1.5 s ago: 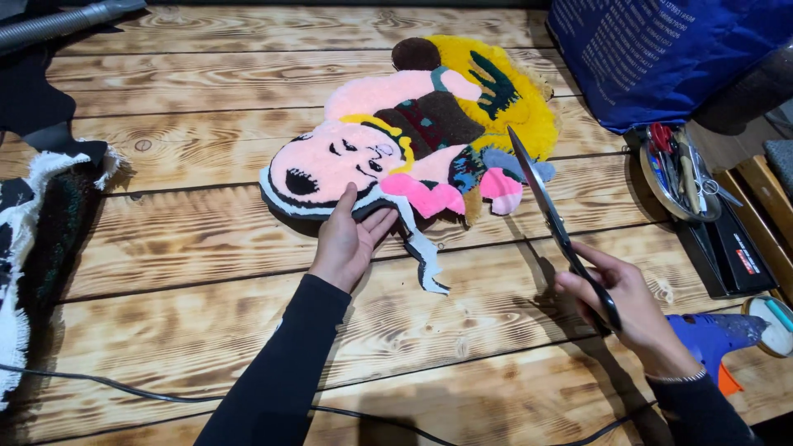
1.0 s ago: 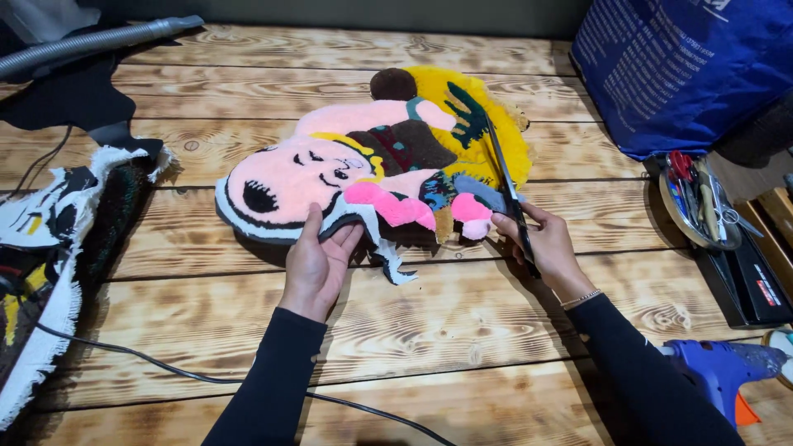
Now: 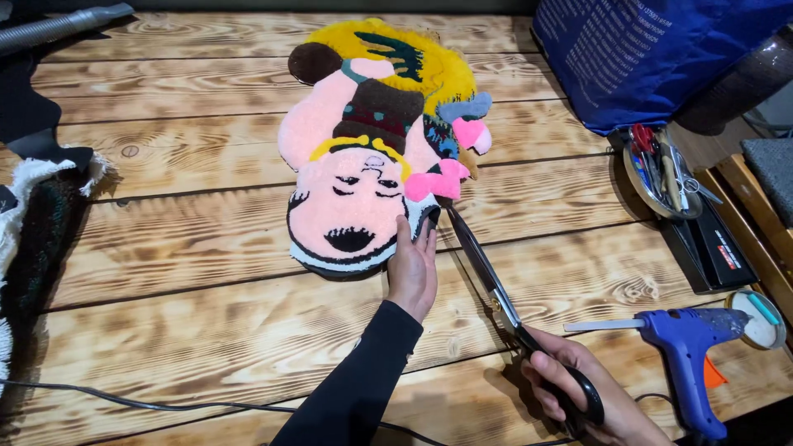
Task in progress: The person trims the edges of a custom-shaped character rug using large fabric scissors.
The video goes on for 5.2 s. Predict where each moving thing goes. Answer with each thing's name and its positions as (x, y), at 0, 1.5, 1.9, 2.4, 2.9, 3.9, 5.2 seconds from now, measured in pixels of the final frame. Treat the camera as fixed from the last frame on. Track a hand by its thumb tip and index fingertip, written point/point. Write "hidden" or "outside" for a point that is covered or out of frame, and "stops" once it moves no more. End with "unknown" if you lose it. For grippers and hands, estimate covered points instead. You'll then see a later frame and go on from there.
large black-handled fabric scissors: (511, 316) (466, 310) (461, 310) (458, 311) (456, 311) (472, 170) (470, 151)
left hand: (398, 221)/(413, 214) (395, 219)/(418, 208) (396, 219)/(417, 210) (395, 220)/(418, 210) (395, 219)/(417, 209) (419, 200)/(425, 197) (438, 214)/(441, 217)
right hand: (529, 359)/(502, 325) (485, 320)/(478, 343) (472, 322)/(466, 341) (467, 324)/(464, 344) (455, 329)/(455, 346) (438, 193)/(459, 176) (454, 178)/(456, 166)

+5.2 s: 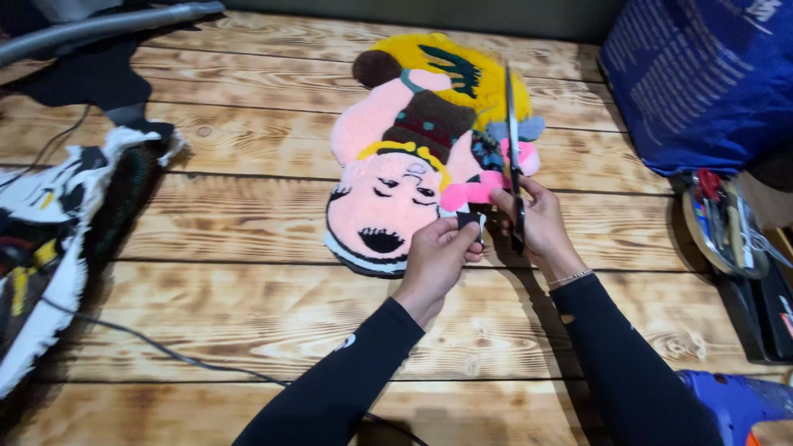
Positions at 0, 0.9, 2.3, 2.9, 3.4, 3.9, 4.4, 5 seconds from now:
tufted character rug: (423, 144) (402, 157) (430, 178) (417, 178) stops
large black-handled fabric scissors: (514, 167) (474, 189) (477, 248) (529, 259) (515, 260) (505, 255) (506, 279) (507, 290)
left hand: (475, 225)/(478, 229) (190, 204)/(170, 203) (393, 244)/(392, 247) (384, 240)/(383, 242) (382, 240)/(377, 241) (379, 242)/(377, 240) (378, 240)/(374, 237) (377, 241)/(370, 240)
right hand: (495, 192)/(498, 180) (455, 220)/(466, 214) (492, 312)/(491, 263) (564, 271)/(556, 281) (551, 267)/(559, 281) (527, 283)/(510, 266) (523, 313)/(511, 294) (521, 329)/(507, 293)

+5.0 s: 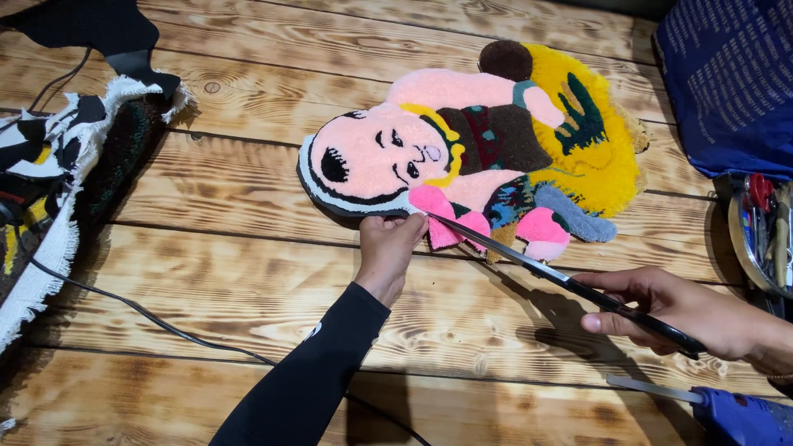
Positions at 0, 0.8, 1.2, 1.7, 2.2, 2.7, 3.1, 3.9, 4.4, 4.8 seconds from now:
large black-handled fabric scissors: (565, 282) (568, 261) (565, 248) (563, 247) (561, 236) (557, 234) (563, 239) (551, 246) (551, 248) (539, 249)
left hand: (424, 215)/(415, 214) (423, 215)/(420, 204) (421, 214)/(418, 203) (417, 211)/(419, 212) (420, 209)/(414, 215) (419, 206)/(413, 198) (420, 208)/(416, 200) (421, 206)/(416, 197) (408, 195)/(416, 196) (408, 195)/(415, 194)
right hand: (581, 327)/(562, 285) (594, 302)/(573, 267) (597, 285)/(575, 251) (598, 279)/(573, 250) (594, 270)/(573, 241) (588, 276)/(563, 239) (601, 280)/(575, 245) (580, 284)/(559, 248) (582, 289)/(556, 249) (570, 292)/(548, 251)

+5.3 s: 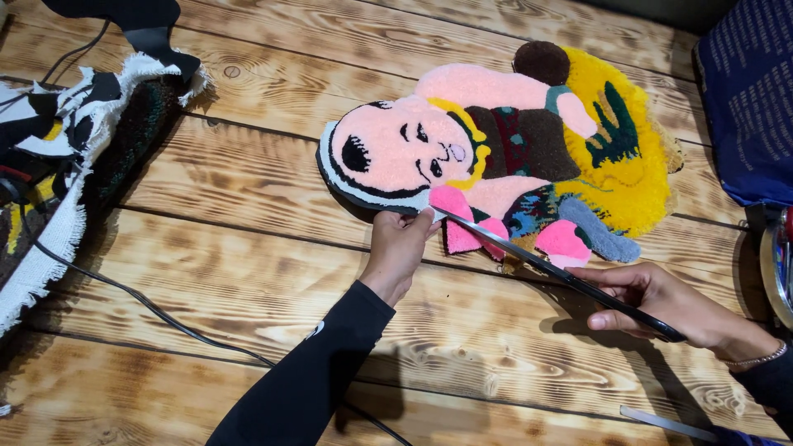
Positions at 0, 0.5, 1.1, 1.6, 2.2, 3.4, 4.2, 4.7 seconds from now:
tufted character rug: (497, 151) (498, 152) (499, 153) (507, 161) (514, 169) (532, 175) stops
large black-handled fabric scissors: (558, 274) (558, 276) (553, 281) (561, 311) (553, 361) (560, 389) (568, 392) (576, 384)
left hand: (432, 209)/(438, 208) (433, 211)/(439, 209) (434, 212)/(439, 208) (448, 227)/(454, 226) (458, 235)/(462, 226) (484, 265)/(482, 275) (486, 264)/(484, 279) (486, 264)/(482, 283)
right hand: (583, 321)/(565, 272) (587, 327)/(563, 276) (581, 329)/(559, 281) (598, 370)/(567, 320) (585, 437)/(561, 372) outside/(575, 400) outside/(578, 404) outside/(594, 394)

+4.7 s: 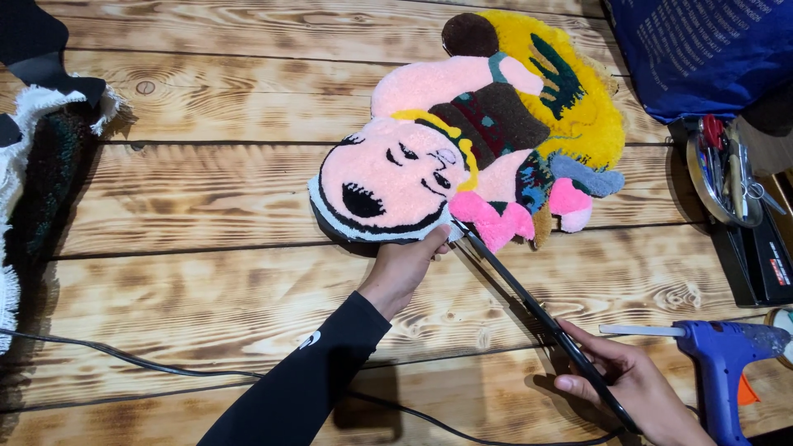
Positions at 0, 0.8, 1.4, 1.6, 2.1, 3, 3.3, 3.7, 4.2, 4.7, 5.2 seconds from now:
large black-handled fabric scissors: (545, 321) (554, 313) (557, 302) (557, 300) (553, 310) (543, 317) (551, 315) (548, 318) (546, 320) (534, 327) (526, 334)
left hand: (447, 228)/(446, 248) (446, 229)/(446, 241) (446, 229)/(447, 238) (448, 229)/(446, 243) (444, 229)/(444, 237) (452, 229)/(451, 245) (453, 231)/(451, 240) (453, 233)/(451, 238) (453, 234)/(452, 239) (448, 216)/(449, 217) (452, 221)/(458, 228)
right hand: (562, 381)/(562, 326) (571, 368)/(564, 318) (596, 362)/(565, 306) (596, 360)/(564, 307) (587, 364)/(556, 313) (587, 372)/(553, 332) (599, 368)/(561, 327) (595, 373)/(557, 333) (582, 378)/(554, 330) (570, 383)/(539, 337) (558, 392)/(528, 347)

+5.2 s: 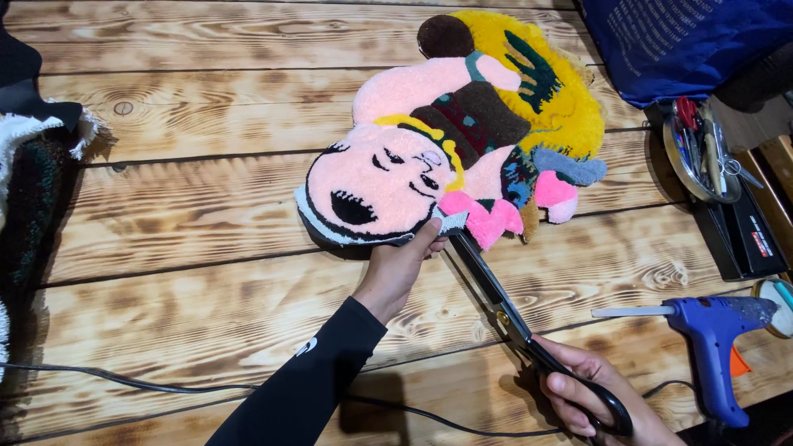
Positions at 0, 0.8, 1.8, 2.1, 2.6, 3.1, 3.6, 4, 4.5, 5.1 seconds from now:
tufted character rug: (455, 135) (456, 133) (459, 139) (458, 139) (454, 135) (442, 132) (447, 132) (436, 129) (355, 133) (387, 117)
large black-handled fabric scissors: (515, 328) (490, 339) (453, 342) (451, 343) (456, 345) (543, 314) (510, 317) (562, 207) (505, 147) (522, 310)
left hand: (435, 223)/(442, 229) (437, 229)/(442, 232) (410, 222)/(417, 216) (409, 221)/(416, 217) (399, 212)/(411, 210) (399, 214)/(392, 199) (334, 183)/(360, 176) (328, 180)/(339, 175) (282, 226)/(287, 208) (368, 218)/(376, 203)
right hand: (550, 384)/(519, 342) (509, 399)/(487, 357) (457, 396)/(434, 382) (454, 406)/(432, 383) (465, 407)/(444, 386) (548, 385)/(552, 333) (550, 377)/(510, 352) (536, 239)/(541, 229) (486, 163)/(483, 167) (549, 350)/(525, 355)

